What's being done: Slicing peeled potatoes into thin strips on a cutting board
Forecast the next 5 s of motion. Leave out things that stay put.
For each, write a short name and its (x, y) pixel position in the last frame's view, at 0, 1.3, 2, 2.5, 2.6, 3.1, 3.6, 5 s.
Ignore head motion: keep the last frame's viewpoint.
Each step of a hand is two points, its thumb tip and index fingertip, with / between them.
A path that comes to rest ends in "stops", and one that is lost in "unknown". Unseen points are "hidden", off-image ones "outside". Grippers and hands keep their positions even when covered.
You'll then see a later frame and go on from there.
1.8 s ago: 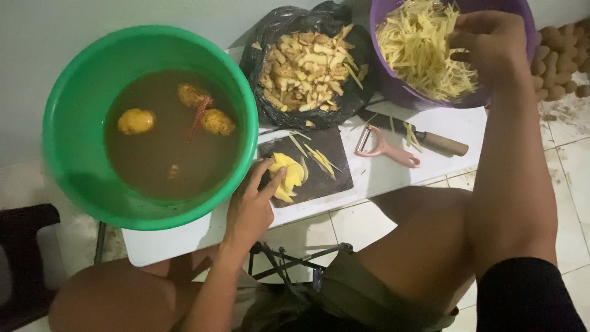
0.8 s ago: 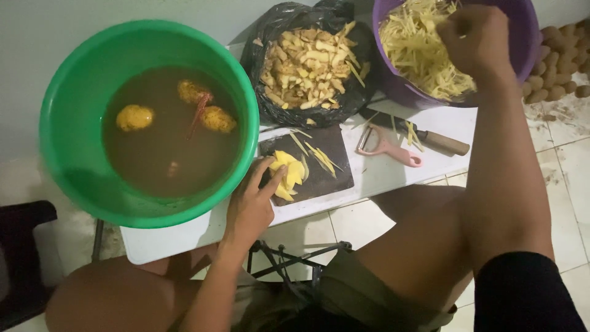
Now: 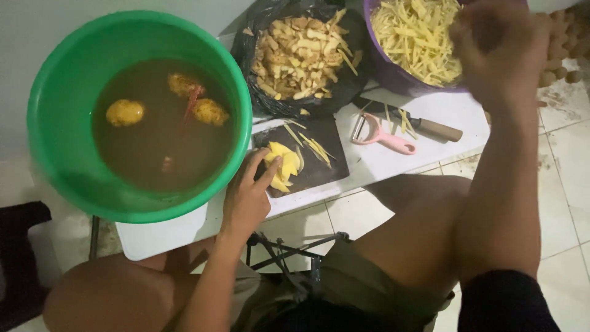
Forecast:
right hand: (458, 30)/(466, 15) (418, 126)/(413, 117) (430, 105)/(434, 102) (390, 116)/(396, 111) (392, 118)/(396, 112) (371, 103)/(366, 96) (371, 99)/(367, 102) (320, 156)/(328, 142)

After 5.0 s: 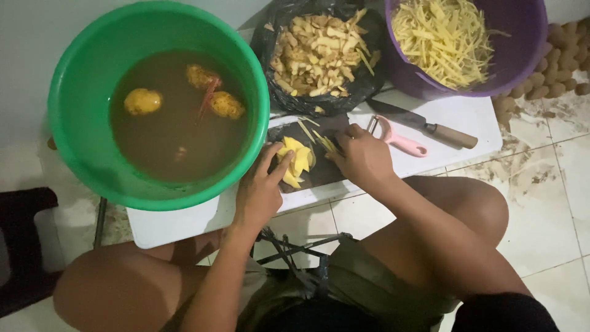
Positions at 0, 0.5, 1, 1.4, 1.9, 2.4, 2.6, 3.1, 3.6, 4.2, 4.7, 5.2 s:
bunch of thin potato strips: (327, 144) (330, 144) (405, 98) hidden hidden hidden hidden hidden hidden hidden hidden hidden
few loose potato strips: (307, 128) (307, 128) (307, 128) (307, 128) (307, 128) (309, 127) (305, 123) (307, 118) (310, 112) hidden hidden hidden
left hand: (274, 180)/(293, 155) (274, 181)/(292, 156) (273, 182)/(294, 154) (273, 183)/(292, 155) (276, 180)/(294, 154) (275, 181)/(295, 154) (274, 182)/(294, 154) (274, 182)/(294, 154) (274, 183)/(294, 154) (272, 182)/(291, 150) (283, 181)/(297, 156) (288, 183)/(301, 164)
right hand: (333, 155)/(341, 142) (332, 137)/(335, 132) (408, 105)/(402, 95) (472, 40)/(476, 21) (331, 138)/(329, 126) (320, 119)/(322, 117) (309, 127)/(314, 122) (304, 123)/(303, 122) (316, 117)/(314, 111) (458, 38)/(461, 31) (369, 143)/(373, 122) (332, 163)/(337, 161)

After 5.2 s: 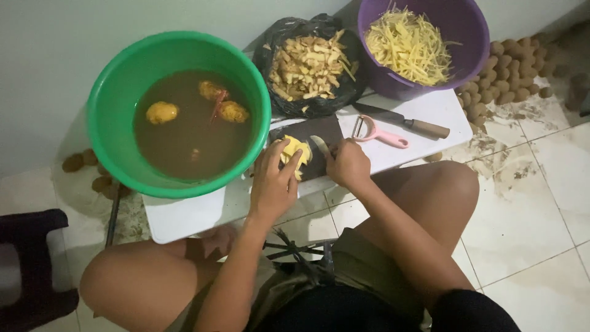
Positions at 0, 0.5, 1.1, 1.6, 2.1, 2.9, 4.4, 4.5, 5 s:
kitchen knife with wooden handle: (403, 120) (403, 120) (403, 120) (404, 122) (407, 122) (337, 174) stops
stack of potato slices: (295, 154) (295, 154) (295, 154) (293, 148) (289, 145) (281, 145) stops
thin potato slice: (320, 145) (337, 139) (326, 144) (321, 141) (321, 141) (322, 149) (330, 146) (328, 146) hidden
left hand: (291, 170)/(302, 152) (293, 171)/(303, 153) (295, 172)/(306, 156) (301, 173)/(309, 160) (302, 171)/(311, 160) (314, 156)/(317, 149) (320, 151)/(321, 147) stops
right hand: (330, 156)/(335, 155) (351, 139)/(345, 131) (321, 136)/(315, 128) (417, 135)/(415, 120) (418, 133)/(421, 131) (346, 186)/(346, 184) (352, 191)/(349, 188) (349, 192)/(347, 189) (347, 186)/(346, 186)

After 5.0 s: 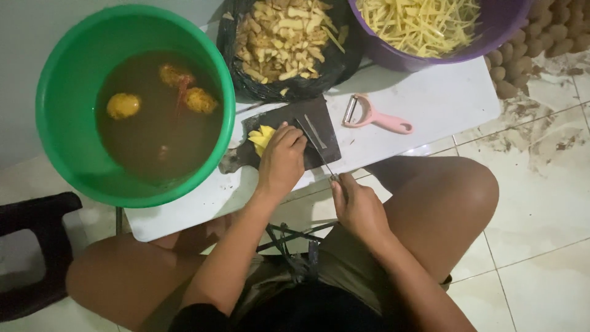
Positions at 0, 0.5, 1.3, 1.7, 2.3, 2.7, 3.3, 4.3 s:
kitchen knife with wooden handle: (329, 171) (336, 171) (328, 171) (332, 172) (327, 174) (326, 174) (329, 186) (330, 180)
left hand: (302, 145)/(306, 137) (303, 143)/(307, 137) (299, 144)/(303, 135) (300, 141)/(301, 137) (298, 142)/(299, 138) (302, 145)/(302, 137) (290, 143)/(293, 137) (287, 168)/(293, 137)
right hand: (336, 184)/(339, 181) (345, 189)/(347, 184) (338, 187)/(340, 183) (342, 189)/(342, 183) (337, 190)/(339, 185) (334, 190)/(339, 185) (341, 198)/(344, 194) (341, 189)/(340, 189)

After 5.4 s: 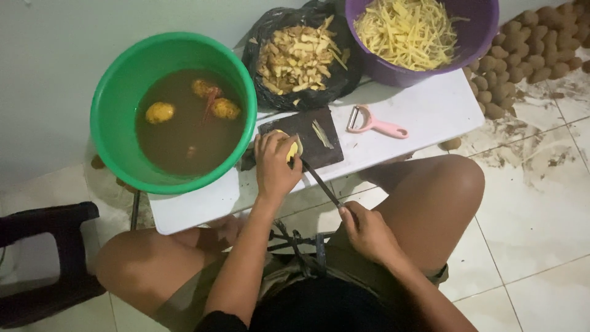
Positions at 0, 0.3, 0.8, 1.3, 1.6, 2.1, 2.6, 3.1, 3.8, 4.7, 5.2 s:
kitchen knife with wooden handle: (336, 201) (339, 195) (341, 192) (337, 192) (338, 191) (337, 193) (340, 190) (337, 185) stops
stack of potato slices: (287, 147) (286, 146) (285, 142) (283, 140) (283, 143) (283, 141) (281, 138) (276, 138) (280, 139) (271, 136) (271, 136)
narrow potato slice: (299, 145) (299, 142) (299, 142) (299, 142) (299, 142) (295, 142) (299, 138) (306, 138) (302, 139) (309, 137) (305, 141)
left hand: (296, 156)/(296, 138) (296, 155)/(295, 139) (300, 155)/(298, 148) (297, 157)/(300, 149) (303, 156)/(302, 149) (293, 161)/(294, 154) (301, 143)/(300, 149) (309, 146)/(308, 147) (310, 148)/(303, 148) (308, 150)/(307, 149) (301, 155)/(302, 157)
right hand: (346, 212)/(344, 212) (351, 208)/(349, 207) (351, 203)/(347, 205) (347, 196)/(343, 215) (348, 199)/(340, 212) (349, 209)/(349, 205) (349, 203)/(348, 203) (347, 194)/(342, 196) stops

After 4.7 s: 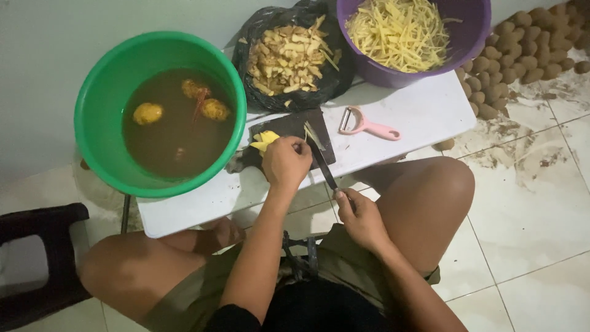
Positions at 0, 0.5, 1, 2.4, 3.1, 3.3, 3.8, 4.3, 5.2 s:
kitchen knife with wooden handle: (332, 184) (334, 183) (324, 182) (324, 178) (322, 179) (324, 178) (320, 180) (327, 176) (329, 172)
left hand: (304, 150)/(303, 150) (296, 155)/(298, 158) (301, 149)/(302, 144) (302, 145)/(303, 142) (302, 145)/(302, 141) (302, 145)/(302, 141) (297, 144)/(299, 142) (298, 144)/(299, 142) (279, 161)/(273, 150)
right hand: (344, 196)/(337, 196) (344, 194)/(338, 195) (329, 194)/(331, 192) (331, 192)/(331, 189) (329, 192)/(332, 191) (331, 192)/(332, 189) (326, 194)/(329, 191) (333, 190)/(334, 185) (337, 185)/(337, 183)

